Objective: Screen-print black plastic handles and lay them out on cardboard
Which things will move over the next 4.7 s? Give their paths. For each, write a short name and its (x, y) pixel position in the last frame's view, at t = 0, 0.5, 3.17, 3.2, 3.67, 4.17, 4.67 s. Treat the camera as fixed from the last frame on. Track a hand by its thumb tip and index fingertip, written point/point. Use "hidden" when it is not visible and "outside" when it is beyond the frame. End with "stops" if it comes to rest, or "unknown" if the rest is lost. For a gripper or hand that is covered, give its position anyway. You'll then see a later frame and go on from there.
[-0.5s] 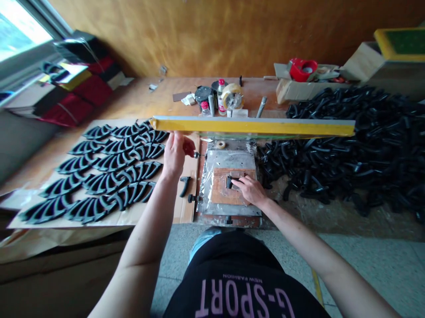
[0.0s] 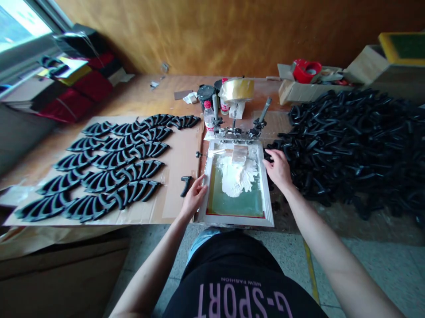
screen-printing frame with green mesh and yellow edge: (236, 184) (236, 182) (252, 131) stops
small ink-covered squeegee: (240, 155) (239, 193) (243, 120) stops
crumpled white wiping rag: hidden hidden hidden hidden hidden (277, 130) (243, 179)
right hand: (264, 161)/(263, 151) (244, 192)/(239, 195) (259, 133)/(257, 136) (256, 132)/(254, 134) unknown

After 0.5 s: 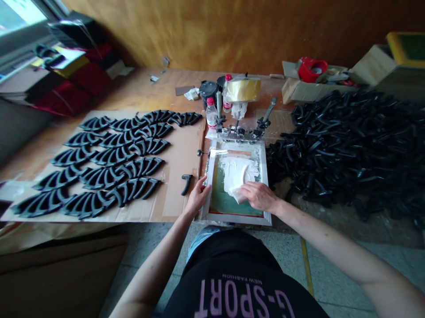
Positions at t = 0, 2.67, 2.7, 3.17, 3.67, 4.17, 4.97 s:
screen-printing frame with green mesh and yellow edge: (238, 182) (260, 132) stops
small ink-covered squeegee: (241, 193) (248, 119) (248, 119) (248, 119) (248, 119) (248, 119) hidden
crumpled white wiping rag: hidden hidden hidden hidden (281, 130) (245, 179) (216, 197)
right hand: (246, 193)/(241, 196) (262, 133)/(260, 135) (259, 131)/(257, 133) unknown

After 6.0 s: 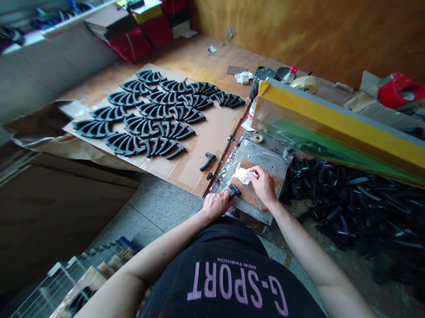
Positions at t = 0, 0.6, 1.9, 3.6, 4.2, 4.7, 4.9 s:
crumpled white wiping rag: (242, 175) (232, 186) (232, 189) hidden hidden hidden hidden
black plastic handle: (234, 192) (233, 194) (232, 197) (236, 192) (308, 205) hidden hidden
black plastic handle: hidden hidden hidden hidden hidden (297, 188) (261, 181)
left hand: (233, 200)/(227, 197) (233, 200)/(226, 199) (233, 200)/(227, 198) (237, 201)/(229, 200) (302, 216)/(304, 202) (256, 169)/(253, 164) (248, 130)/(246, 126)
right hand: (247, 174)/(247, 175) (233, 187)/(232, 188) (231, 191)/(231, 194) unknown

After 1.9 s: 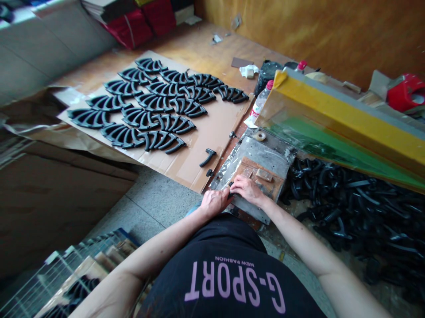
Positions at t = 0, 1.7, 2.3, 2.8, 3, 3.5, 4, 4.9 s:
screen-printing frame with green mesh and yellow edge: (342, 131) (342, 131) (342, 131) (342, 131) (342, 131) (277, 186) (260, 181) (310, 179)
small ink-covered squeegee: (312, 120) (312, 120) (312, 120) (312, 120) (312, 120) (312, 120) (269, 176) (309, 137)
crumpled white wiping rag: (232, 186) hidden hidden hidden hidden hidden (317, 125) (317, 125)
black plastic handle: (231, 194) (235, 189) (308, 206) hidden hidden hidden hidden hidden
black plastic handle: hidden hidden hidden (303, 190) (267, 181) hidden hidden hidden
left hand: (232, 197)/(226, 195) (237, 199)/(228, 198) (301, 217)/(304, 203) (258, 168)/(254, 163) (253, 127)/(251, 123) (239, 153)/(240, 155) (231, 171)/(230, 162) (246, 127)/(253, 135)

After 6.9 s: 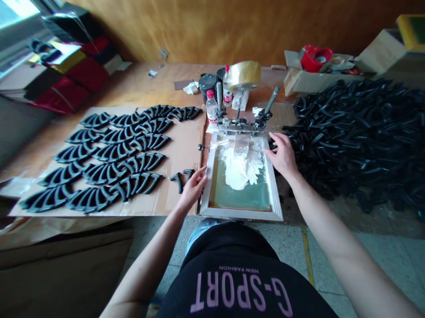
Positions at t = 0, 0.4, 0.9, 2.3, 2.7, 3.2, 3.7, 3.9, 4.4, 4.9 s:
screen-printing frame with green mesh and yellow edge: (241, 177) (238, 175) (239, 175) (246, 128) stops
small ink-covered squeegee: (242, 146) (241, 175) (245, 184) hidden hidden hidden hidden hidden hidden (241, 107)
black plastic handle: hidden hidden hidden (204, 188) (162, 191) (165, 187) (166, 184) (166, 185) (168, 184) (172, 181)
left hand: (207, 175)/(207, 169) (211, 181)/(207, 172) (210, 180)/(208, 173) (210, 187)/(214, 196) (168, 190)/(171, 199) (170, 186)/(170, 196) (171, 185)/(173, 194) (171, 185)/(173, 193) (173, 184)/(174, 193) (175, 185)/(173, 196)
right hand: (265, 150)/(268, 137) (246, 176)/(242, 179) (245, 183)/(238, 185) (217, 202)/(217, 202) (204, 199)/(204, 201) (192, 198)/(193, 200) (187, 188)/(187, 188) (187, 185)/(187, 181) (185, 186)/(185, 182) (225, 168)/(222, 168)

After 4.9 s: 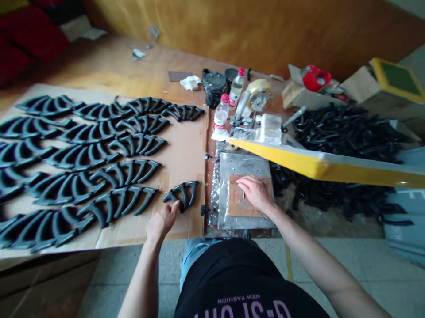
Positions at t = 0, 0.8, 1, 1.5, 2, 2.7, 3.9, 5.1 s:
screen-printing frame with green mesh and yellow edge: (312, 161) (312, 161) (312, 161) (296, 185) (253, 193) (253, 192) (259, 195) (317, 143)
small ink-covered squeegee: (271, 129) (271, 129) (271, 129) (271, 129) (259, 169) (263, 184) (268, 177) hidden
black plastic handle: (173, 197) hidden hidden hidden (183, 204) stops
black plastic handle: hidden (301, 193) (271, 197) hidden hidden hidden hidden hidden
left hand: (178, 202)/(173, 214) (208, 198)/(202, 204) (225, 183)/(220, 185) (240, 178)/(242, 177) (228, 205)/(220, 194) (227, 204)/(220, 196) (231, 206)/(222, 193) unknown
right hand: (242, 185)/(237, 184) (305, 187)/(297, 180) (276, 195)/(266, 188) unknown

